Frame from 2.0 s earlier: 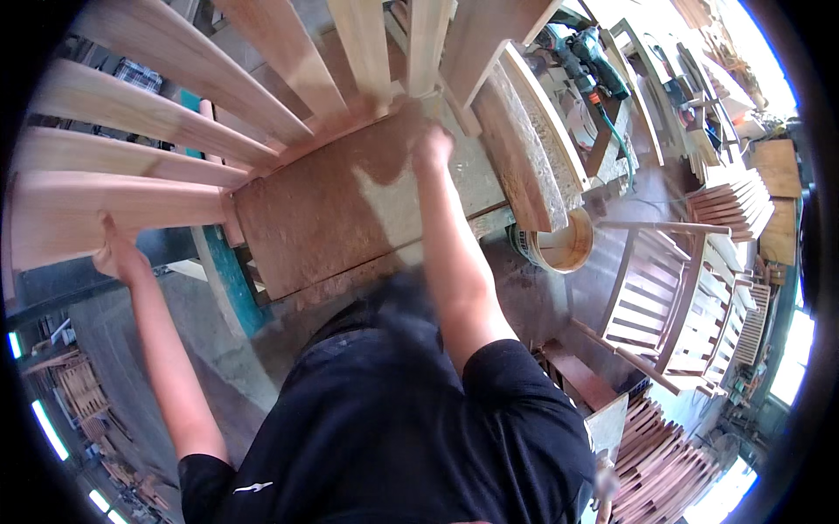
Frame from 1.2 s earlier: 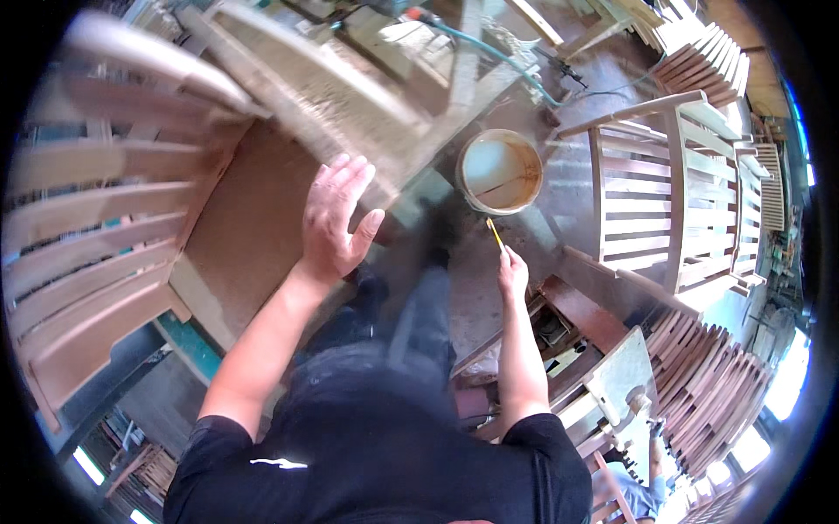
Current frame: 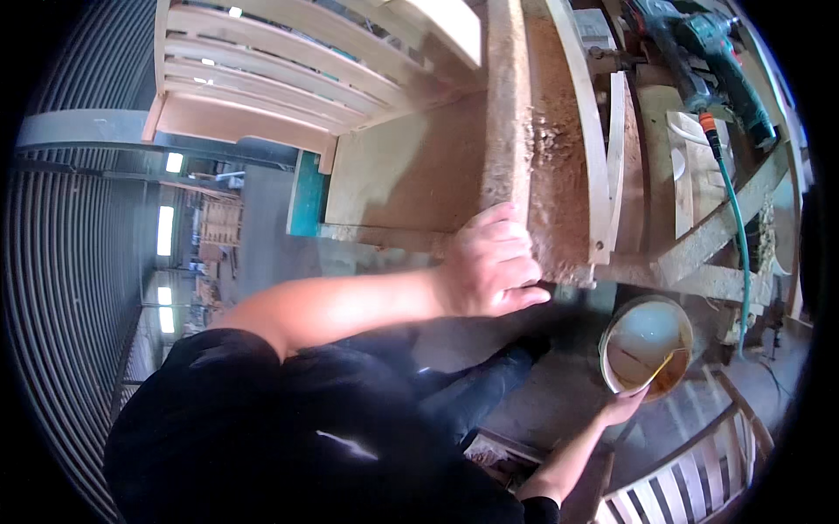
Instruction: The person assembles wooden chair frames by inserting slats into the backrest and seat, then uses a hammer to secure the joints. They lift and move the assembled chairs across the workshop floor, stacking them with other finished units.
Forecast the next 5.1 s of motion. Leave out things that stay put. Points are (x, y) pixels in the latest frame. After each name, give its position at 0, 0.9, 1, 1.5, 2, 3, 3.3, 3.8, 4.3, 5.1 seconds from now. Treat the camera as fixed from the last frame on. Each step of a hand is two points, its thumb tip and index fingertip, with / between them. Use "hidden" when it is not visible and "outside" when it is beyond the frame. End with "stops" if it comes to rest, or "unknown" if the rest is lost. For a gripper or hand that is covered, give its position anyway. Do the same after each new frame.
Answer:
slatted wooden chair frame: (302, 59) (302, 59) (302, 59) (295, 40) (298, 41) (285, 36) (286, 30) (147, 71) (145, 64) (296, 32)
small yellow brush: (659, 369) (493, 75) (419, 14) outside outside hidden hidden hidden outside (460, 114)
left hand: (546, 295)/(528, 276) (375, 112)/(402, 112) (381, 106)/(409, 101) (387, 91)/(401, 83) (393, 92)/(406, 84) (388, 94)/(392, 84) (393, 94)/(395, 82) (230, 69)/(238, 52) (94, 79)/(103, 63) (176, 28)/(188, 17)

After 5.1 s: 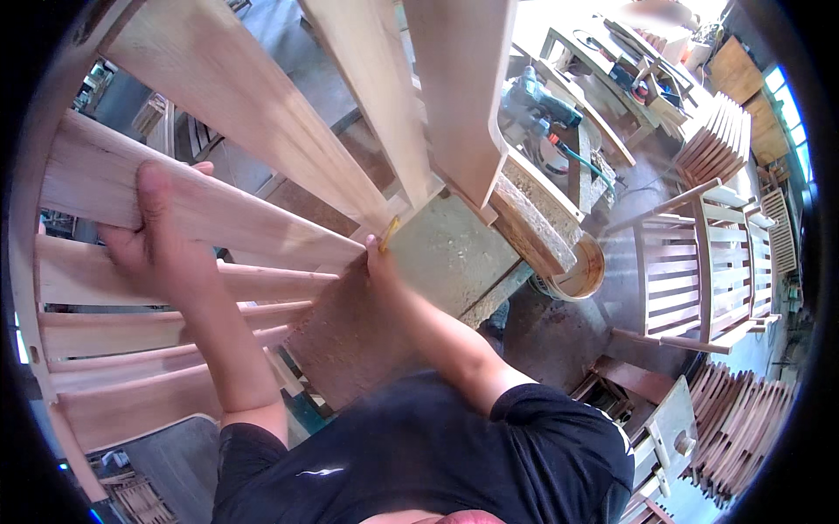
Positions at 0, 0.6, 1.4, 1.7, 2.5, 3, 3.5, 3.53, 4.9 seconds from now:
slatted wooden chair frame: (243, 210) (264, 186) (206, 270) (204, 248) (174, 270) (177, 270) (210, 243) (209, 243) (279, 245)
small yellow brush: (388, 236) (378, 265) (354, 229) (105, 348) (81, 332) (101, 335) (112, 343) (121, 347) (446, 75)
left hand: (150, 169)/(125, 165) (222, 160)/(198, 157) (173, 367)/(156, 413) (143, 356)/(140, 348) (145, 356)/(145, 358) (144, 358)/(144, 352) (147, 350)/(147, 346) (146, 351)/(147, 347) (202, 356)/(201, 356)
right hand: (371, 236)/(366, 247) (362, 274)/(358, 291) (369, 264)/(354, 238) (148, 365)/(125, 339) (104, 336)/(122, 337) (126, 347)/(141, 340) (128, 340)/(147, 332) (141, 341)/(158, 331) (437, 97)/(458, 91)

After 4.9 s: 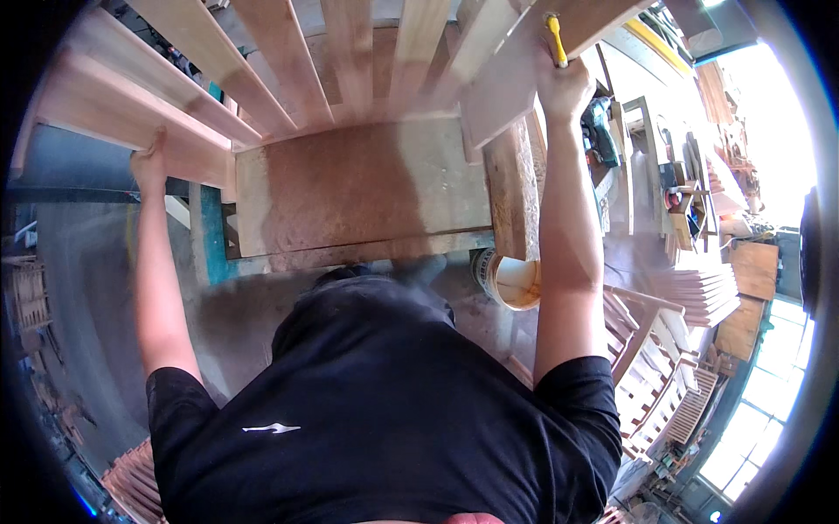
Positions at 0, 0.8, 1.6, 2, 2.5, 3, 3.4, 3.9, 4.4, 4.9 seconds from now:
small yellow brush: (557, 43) (589, 64) (586, 61) (559, 56) (558, 54) (559, 52) (564, 51) (561, 53) (559, 56) (579, 55)
left hand: (162, 128)/(161, 130) (175, 121)/(173, 129) (178, 120)/(175, 129) (162, 127)/(158, 132) (163, 126)/(161, 130) (163, 125)/(162, 130) (167, 125)/(165, 132) (165, 125)/(161, 131) (163, 125)/(161, 131) (172, 122)/(169, 130)
right hand: (538, 50)/(555, 62) (558, 64)/(572, 85) (555, 61)/(568, 80) (540, 57)/(558, 73) (541, 54)/(554, 64) (541, 55)/(555, 67) (543, 54)/(558, 64) (544, 54)/(558, 69) (542, 56)/(555, 66) (548, 58)/(564, 83)

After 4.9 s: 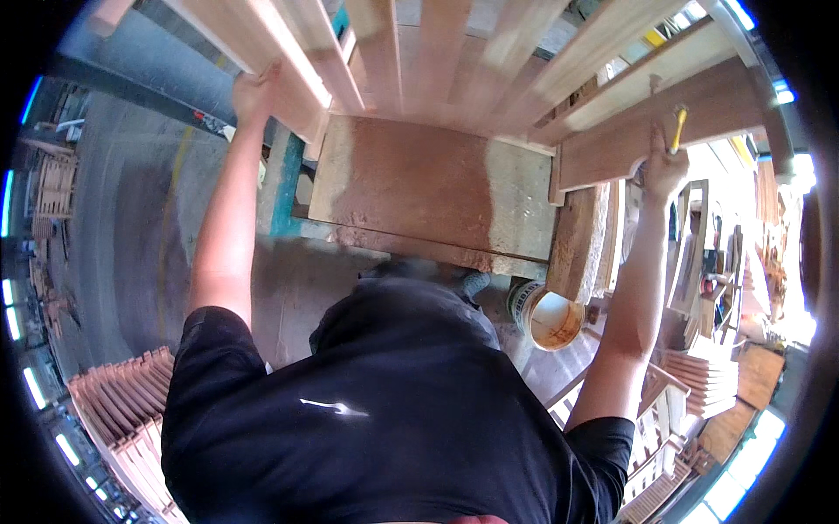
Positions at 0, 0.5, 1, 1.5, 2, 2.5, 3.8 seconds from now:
slatted wooden chair frame: (472, 52) (472, 50) (471, 48) (468, 47) (470, 47) (470, 52) (463, 28)
small yellow brush: (678, 131) (680, 132) (681, 132) (680, 130) (681, 132) (680, 127) (696, 140)
right hand: (653, 125)/(658, 151) (654, 126)/(662, 131) (654, 121)/(659, 148) (653, 120)/(657, 149) (654, 119)/(660, 149) (652, 125)/(666, 153) (661, 130)/(663, 141)

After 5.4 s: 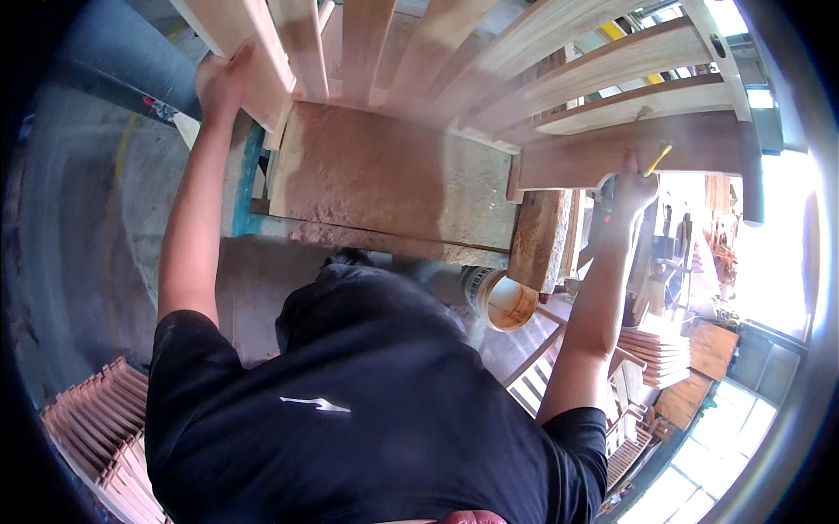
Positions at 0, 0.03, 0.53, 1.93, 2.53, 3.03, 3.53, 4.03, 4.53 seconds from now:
slatted wooden chair frame: (472, 52) (469, 49) (469, 25) (467, 19) (468, 22) (467, 15) (467, 11) (469, 14) (464, 9)
left hand: (254, 42)/(250, 45) (251, 46)/(246, 49) (255, 42)/(245, 54) (257, 39)/(248, 49) (259, 44)/(245, 58) (257, 42)/(246, 64) (261, 39)/(250, 56) stops
right hand: (627, 149)/(632, 171) (628, 148)/(632, 169) (631, 143)/(630, 167) (638, 161)/(648, 147) (632, 152)/(639, 174) (639, 149)/(642, 167) (636, 147)/(641, 168) (629, 144)/(643, 167) (635, 139)/(637, 164)

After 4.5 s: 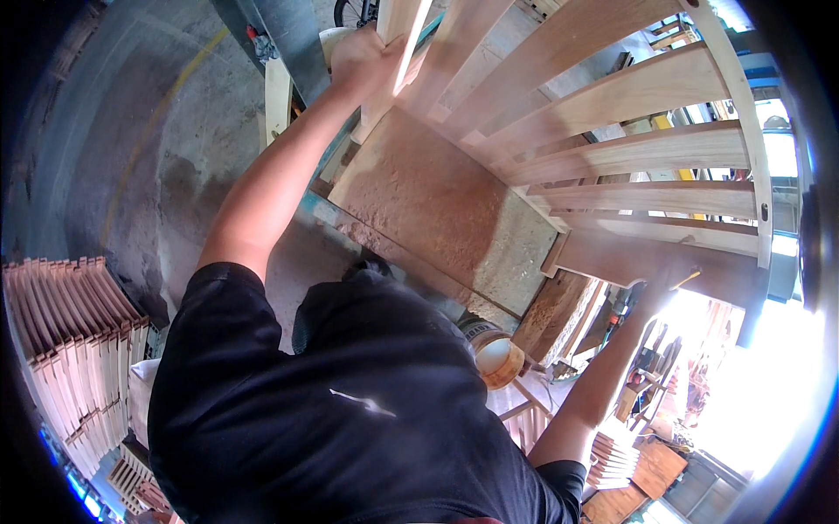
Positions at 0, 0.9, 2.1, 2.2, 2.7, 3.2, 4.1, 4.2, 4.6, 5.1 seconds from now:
slatted wooden chair frame: (583, 102) (587, 106) (498, 85) (491, 78) (569, 117) (560, 100) (559, 103) (569, 112) (566, 114) (574, 119)
small yellow brush: (686, 280) (686, 280) (522, 262) (512, 241) (404, 146) (404, 96) (402, 121) (411, 131) (400, 130) (398, 126)
left hand: (407, 39)/(387, 41) (407, 38)/(389, 46) (359, 18)/(352, 17) (355, 19)/(351, 19) (403, 41)/(385, 58) (405, 43)/(387, 46) (405, 39)/(387, 48) (410, 39)/(389, 52) (399, 45)/(378, 54) (403, 43)/(383, 48)
right hand: (665, 258)/(658, 280) (659, 263)/(661, 279) (516, 272)/(506, 268) (503, 254)/(493, 251) (410, 164)/(412, 151) (399, 119)/(409, 102) (408, 132)/(408, 127) (413, 136)/(412, 139) (400, 129)/(400, 137) (399, 144)/(394, 149)

